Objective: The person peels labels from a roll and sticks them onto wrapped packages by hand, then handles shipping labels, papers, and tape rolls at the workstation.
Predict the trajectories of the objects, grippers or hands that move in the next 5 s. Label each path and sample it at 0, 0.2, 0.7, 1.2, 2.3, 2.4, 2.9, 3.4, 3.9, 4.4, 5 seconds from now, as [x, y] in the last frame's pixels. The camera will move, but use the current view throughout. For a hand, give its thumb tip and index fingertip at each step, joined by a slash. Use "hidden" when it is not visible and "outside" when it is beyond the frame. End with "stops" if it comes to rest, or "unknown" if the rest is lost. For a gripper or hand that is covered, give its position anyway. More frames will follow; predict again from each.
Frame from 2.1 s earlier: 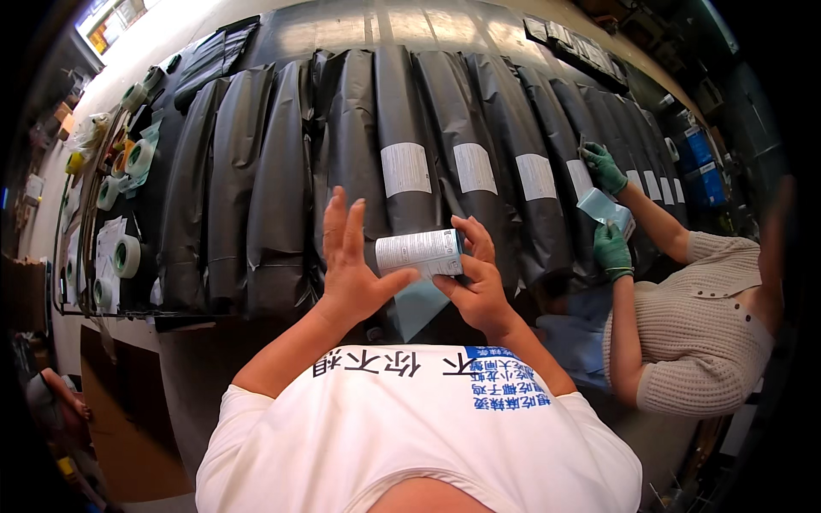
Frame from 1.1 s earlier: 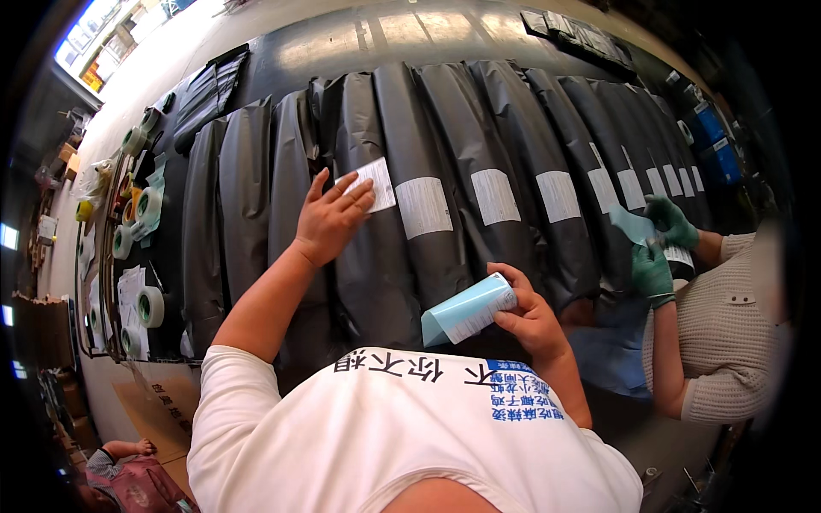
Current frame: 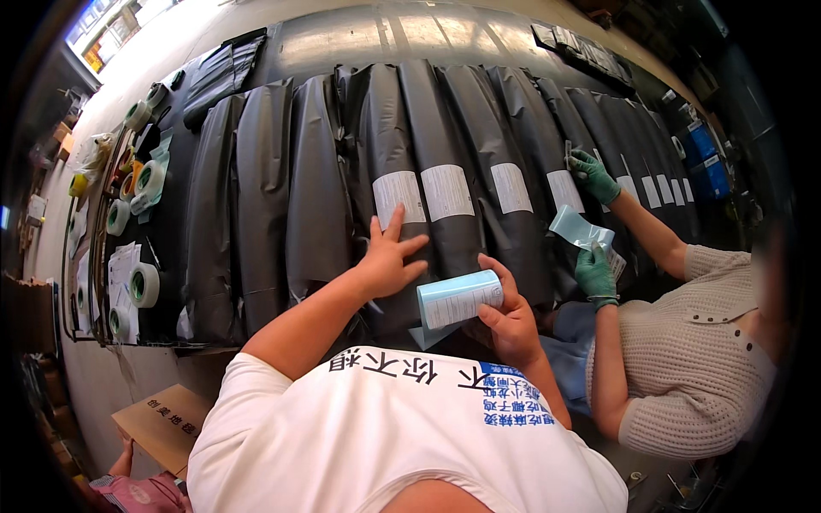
roll of white labels: [459, 299] [450, 275] [400, 290] [411, 321] [386, 322] [386, 323] [372, 313] [329, 292] [320, 340] [338, 324] [327, 332]
white printed label: hidden [441, 282] [385, 300] [403, 326] [308, 209] stops
white printed label: hidden hidden hidden hidden hidden hidden [348, 319] [300, 298] [292, 349] [217, 142] [259, 217]
light blue backing strip: [434, 333] [430, 328] [398, 328] hidden [376, 317] [377, 319] [363, 299] [349, 290] [337, 282] [326, 275] [320, 301]
left hand: [419, 269]/[423, 242] [409, 311]/[405, 272] [371, 289]/[353, 244] [401, 318]/[410, 301] [321, 241]/[323, 221] [340, 262]/[337, 226] [338, 296]/[338, 258] [285, 264]/[316, 273] [305, 339]/[321, 320] [222, 150]/[236, 150] [274, 242]/[274, 217]
right hand: [480, 309]/[472, 292] [475, 273]/[475, 242] [412, 315]/[412, 294] [418, 326]/[419, 314] [404, 340]/[396, 327] [404, 342]/[397, 329] [389, 321]/[384, 301] [344, 322]/[347, 307] [333, 355]/[334, 348] [354, 344]/[349, 327] [347, 357]/[341, 338]

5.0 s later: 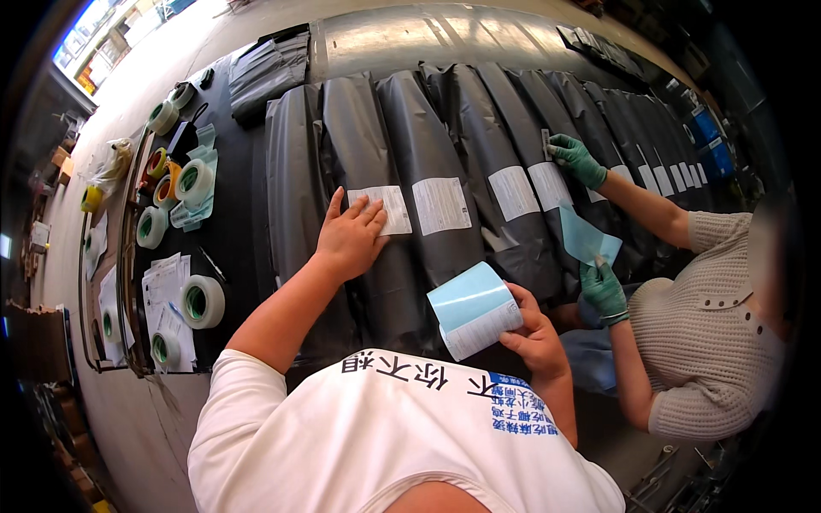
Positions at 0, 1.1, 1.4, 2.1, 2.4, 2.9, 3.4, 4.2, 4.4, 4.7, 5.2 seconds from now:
roll of white labels: [480, 321] [424, 292] [376, 285] [355, 347] [422, 348] [401, 285] [357, 322] [418, 381] [430, 394] [425, 395] [417, 413]
white printed label: hidden hidden hidden [348, 319] [301, 281] [263, 290] [276, 292] [277, 230] [299, 215] [309, 215] [310, 216]
light blue backing strip: [468, 291] [460, 313] [457, 319] [413, 305] [354, 315] [319, 335] [306, 336] [354, 337] [378, 353] [368, 353] [359, 367]
left hand: [385, 238]/[380, 213] [401, 338]/[376, 319] [353, 322]/[357, 308] [335, 305]/[364, 298] [286, 272]/[295, 265] [251, 279]/[258, 268] [283, 280]/[282, 262] [258, 210]/[263, 206] [287, 192]/[290, 188] [305, 197]/[302, 190] [343, 219]/[341, 200]
right hand: [504, 341]/[495, 324] [447, 274]/[434, 263] [392, 296]/[397, 269] [367, 362]/[372, 339] [474, 337]/[446, 329] [384, 246]/[399, 193] [329, 282]/[312, 270] [384, 349]/[395, 335] [408, 368]/[414, 357] [400, 368]/[405, 359] [392, 383]/[400, 376]

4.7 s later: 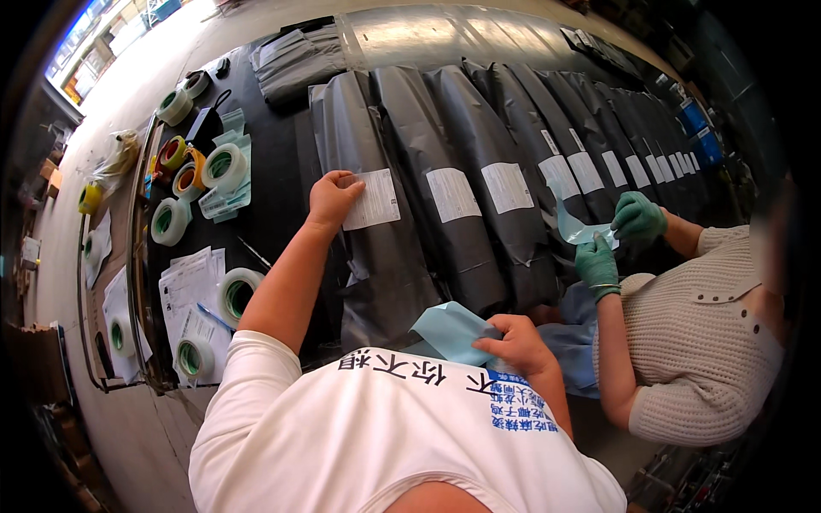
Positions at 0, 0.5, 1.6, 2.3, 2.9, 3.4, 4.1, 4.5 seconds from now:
roll of white labels: [503, 368] [496, 387] [457, 457] [359, 434] [368, 460] [343, 433] [213, 422] [189, 393]
light blue backing strip: [453, 332] [444, 348] [380, 420] [301, 418] [333, 379] [302, 370] [302, 370] hidden
blue pen: [214, 319] [214, 319] [214, 319] [214, 319] [214, 319] [214, 319] [216, 305] [210, 300]
left hand: [363, 183]/[355, 177] [407, 204]/[400, 186] [357, 409]/[357, 400] [285, 483]/[278, 485] [325, 393]/[329, 380] [315, 423]/[321, 404] [209, 434]/[207, 423] [184, 406]/[184, 394]
right hand: [477, 345]/[479, 337] [470, 362]/[473, 354] [440, 437]/[434, 425] [337, 410]/[340, 399] [351, 433]/[355, 424] [346, 404]/[350, 394] [233, 309]/[237, 303] [210, 300]/[212, 292]

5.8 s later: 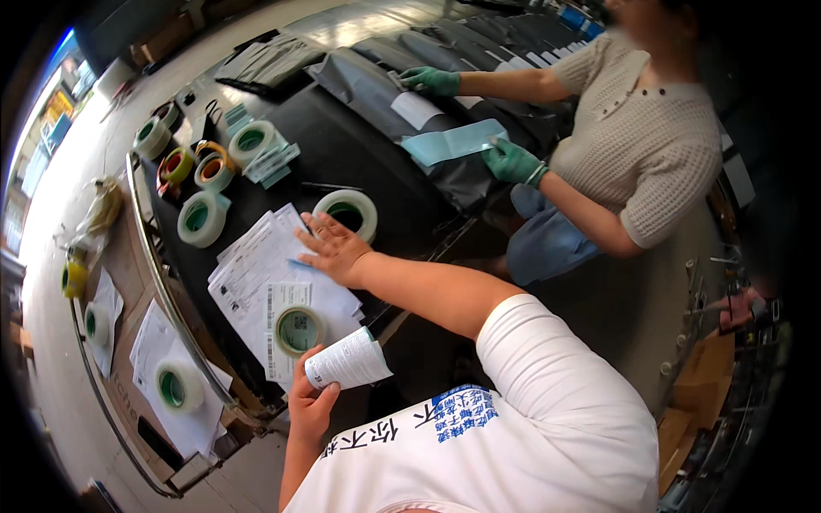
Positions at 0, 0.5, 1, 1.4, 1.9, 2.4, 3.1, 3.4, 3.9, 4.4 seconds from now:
roll of white labels: [348, 362] [532, 321] [665, 287] [670, 227] [672, 177] [659, 138] [640, 107] [629, 82] [622, 36] hidden
left hand: [337, 386]/[335, 365] [515, 330]/[509, 313] [659, 286]/[657, 284] [662, 231]/[663, 225] [667, 177]/[665, 180] [656, 138]/[654, 139] [629, 88]/[626, 89] [619, 72]/[616, 72] [607, 55]/[604, 54] [610, 59]/[605, 60]
right hand: [316, 263]/[300, 255] [556, 355]/[553, 333] [676, 308]/[672, 288] [679, 237]/[677, 226] [678, 181]/[675, 176] [665, 142]/[661, 138] [642, 108]/[640, 107] [632, 83]/[630, 83] [623, 38]/[624, 37] [596, 30]/[595, 27]

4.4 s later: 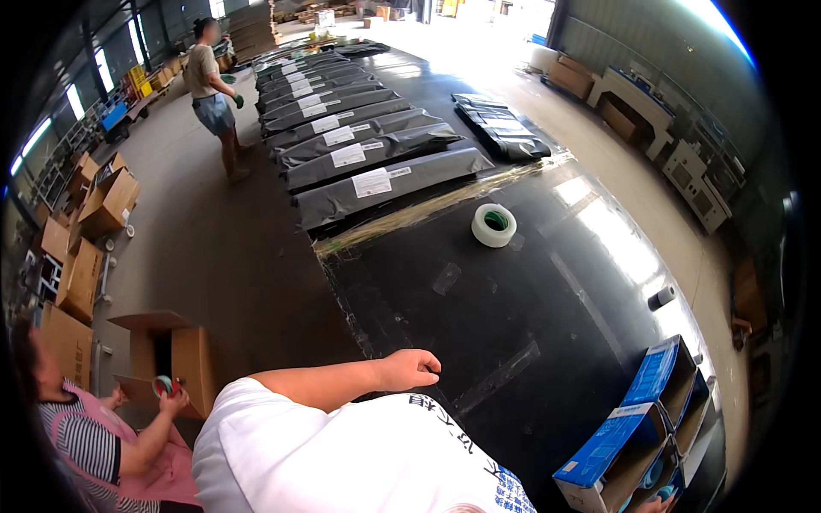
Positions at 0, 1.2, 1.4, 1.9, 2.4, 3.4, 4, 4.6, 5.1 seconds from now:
left hand: [436, 379]/[440, 369] [233, 228]/[238, 223] [231, 217]/[236, 214] [225, 163]/[230, 162] [214, 141]/[217, 143] [243, 101]/[246, 101] [243, 93]/[246, 94] [257, 78]/[261, 78] [255, 81]/[259, 80]
right hand: [651, 504]/[662, 502] [397, 188]/[423, 177] [398, 196]/[425, 189] [323, 114]/[337, 96] [291, 110]/[306, 99] [288, 82]/[297, 74] [278, 81]/[288, 74] [286, 72]/[294, 65] [279, 70]/[285, 66]

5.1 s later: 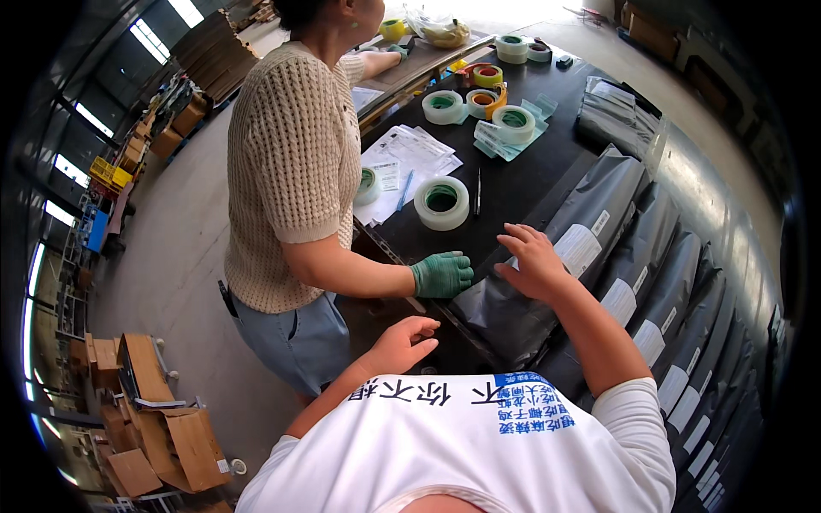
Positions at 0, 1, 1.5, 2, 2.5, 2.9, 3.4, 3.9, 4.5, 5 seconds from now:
thin clear tape roll: [364, 186] [364, 186] [364, 186] [368, 186] [363, 231] [391, 194] hidden hidden [365, 165] [365, 165]
thick clear tape roll: [441, 203] [466, 219] [477, 216] [469, 215] stops
shipping label sheet with QR codes: [378, 181] [378, 181] [378, 181] [378, 181] [374, 186] [364, 181] [334, 191] [342, 198] [342, 205] [351, 209]
left hand: [433, 343]/[437, 324] [417, 359]/[418, 344] [400, 349]/[402, 335] [357, 246]/[358, 236] [362, 200]/[360, 168] [352, 179]/[351, 167] [330, 171]/[333, 173] [342, 177]/[345, 180] [345, 184]/[347, 188] [339, 178]/[343, 174]
right hand: [502, 267]/[504, 235] [458, 249]/[444, 221] [421, 217]/[431, 205] [372, 193]/[392, 181] [379, 229]/[380, 221] [406, 195]/[413, 190] [342, 177]/[348, 174] [348, 176]/[354, 180] [352, 183]/[358, 184] [351, 177]/[351, 186]

